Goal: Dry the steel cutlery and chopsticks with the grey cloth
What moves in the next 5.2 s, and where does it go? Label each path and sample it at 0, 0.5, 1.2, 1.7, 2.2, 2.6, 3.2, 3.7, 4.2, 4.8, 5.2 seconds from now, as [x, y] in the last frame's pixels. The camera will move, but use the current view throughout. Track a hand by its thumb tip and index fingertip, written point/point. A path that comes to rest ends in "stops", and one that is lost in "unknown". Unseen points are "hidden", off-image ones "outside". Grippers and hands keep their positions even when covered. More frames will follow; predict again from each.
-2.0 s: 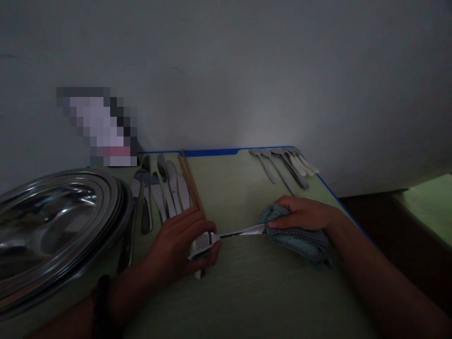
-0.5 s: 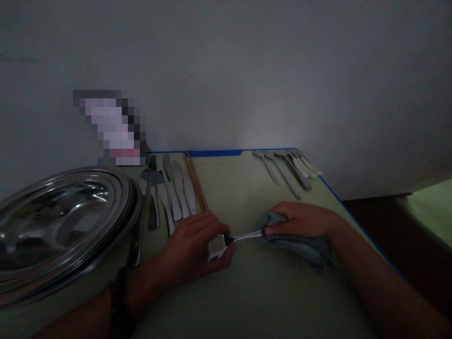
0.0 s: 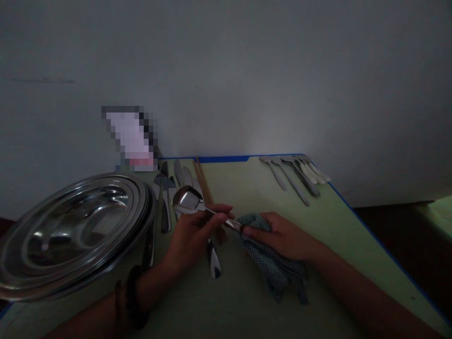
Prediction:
steel spoon: [214, 214] [226, 231] [228, 237] [234, 230] [237, 227] [237, 228] [237, 231] stops
grey cloth: [272, 259] [259, 220] [243, 215] [252, 207] [258, 211] [257, 216] stops
left hand: [225, 213]/[229, 211] [232, 227]/[228, 251] [236, 240]/[230, 257] [239, 235]/[229, 261] [238, 235]/[225, 260] [236, 235]/[225, 259] [238, 239]/[226, 260] [240, 242]/[227, 261] stops
right hand: [243, 232]/[246, 241] [277, 185]/[250, 189] [243, 218]/[238, 211] [258, 198]/[253, 194] [262, 196]/[264, 209] [257, 210]/[254, 208] [264, 195]/[260, 208] [260, 199]/[256, 206] [258, 201]/[256, 207] stops

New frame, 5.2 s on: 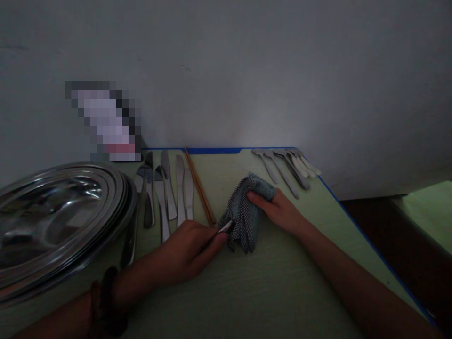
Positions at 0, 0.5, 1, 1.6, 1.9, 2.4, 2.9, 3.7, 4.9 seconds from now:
steel spoon: [225, 227] [225, 227] [224, 227] [197, 184] [154, 177] [158, 170] [160, 164] [203, 132] [165, 158]
grey cloth: [245, 209] [245, 210] [248, 215] [253, 207] [231, 205] [201, 197] [229, 179] [204, 143] [214, 189]
left hand: [227, 238]/[215, 257] [228, 239]/[215, 257] [222, 235]/[208, 263] [177, 176]/[147, 214] [140, 145]/[92, 195] [165, 162]/[157, 201] [135, 150]/[111, 186] [183, 142]/[190, 165] [116, 134]/[132, 161]
right hand: [247, 196]/[243, 199] [247, 196]/[243, 199] [252, 208]/[246, 210] [238, 194]/[240, 194] [193, 195]/[206, 195] [156, 195]/[170, 198] [201, 165]/[199, 167] [207, 105]/[200, 116] [173, 169]/[188, 184]

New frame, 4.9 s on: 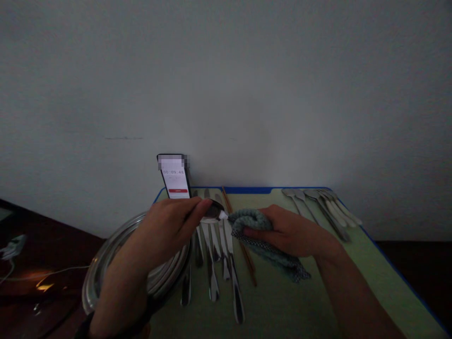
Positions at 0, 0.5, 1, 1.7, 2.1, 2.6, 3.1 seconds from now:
steel spoon: [234, 220] [203, 195] [251, 213] [309, 203] [307, 199] hidden hidden
grey cloth: [265, 242] [274, 238] [258, 234] stops
left hand: [210, 207]/[209, 217] [167, 189]/[168, 197] [227, 190]/[222, 201] [257, 244]/[254, 235] [252, 241]/[247, 234] stops
right hand: [245, 234]/[249, 240] [252, 227]/[258, 232] [267, 232]/[245, 222] [301, 203]/[299, 204] [308, 200]/[304, 198] [304, 207]/[302, 205] [303, 209]/[302, 208]

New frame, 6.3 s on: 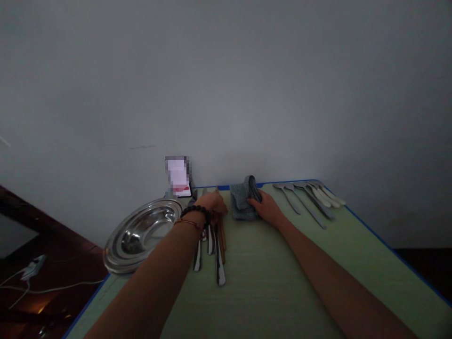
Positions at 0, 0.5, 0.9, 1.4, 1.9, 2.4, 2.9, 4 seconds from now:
grey cloth: [244, 199] [244, 198] [250, 188] [254, 181] [251, 187] [259, 189] [263, 195] [264, 197]
wooden chopstick: hidden hidden [221, 217] [230, 212] [237, 217] [251, 219] [255, 222] [262, 219]
right hand: [248, 199]/[248, 195] [247, 198]/[247, 196] [258, 187]/[252, 189] [263, 184]/[255, 181] [263, 183]/[254, 182] [261, 184]/[257, 188] [261, 188]/[260, 188] [259, 186]/[261, 189]

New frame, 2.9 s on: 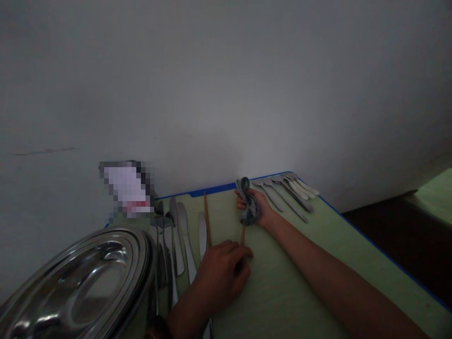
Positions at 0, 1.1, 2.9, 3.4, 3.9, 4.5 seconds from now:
wooden chopstick: [243, 235] [250, 229] [248, 230] [248, 231] [249, 236] [253, 239]
left hand: [243, 265]/[254, 260] [260, 282]/[237, 240] [257, 277]/[257, 273] [258, 275]/[254, 276] [256, 296]/[247, 297] [258, 312]/[262, 293]
right hand: [243, 191]/[243, 192] [241, 189]/[244, 193] [239, 182]/[240, 194] [241, 182]/[241, 193] [252, 182]/[251, 189] [249, 183]/[249, 188]

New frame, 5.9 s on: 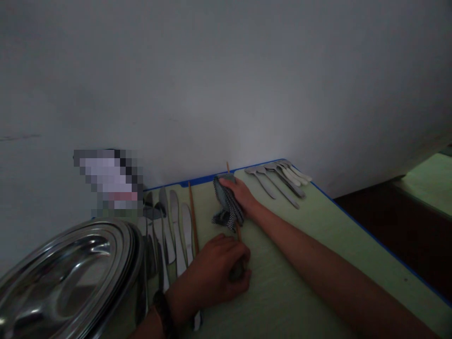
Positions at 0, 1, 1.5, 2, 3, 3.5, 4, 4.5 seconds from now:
wooden chopstick: [237, 221] [233, 217] [232, 219] [235, 217] [235, 219] [234, 221] [231, 223] [229, 215]
left hand: [244, 272]/[248, 268] [247, 264]/[247, 267] [247, 261]/[252, 253] [240, 250]/[245, 224] [241, 250]/[245, 224] [243, 252]/[248, 248] [244, 250]/[244, 239] [239, 244]/[239, 214]

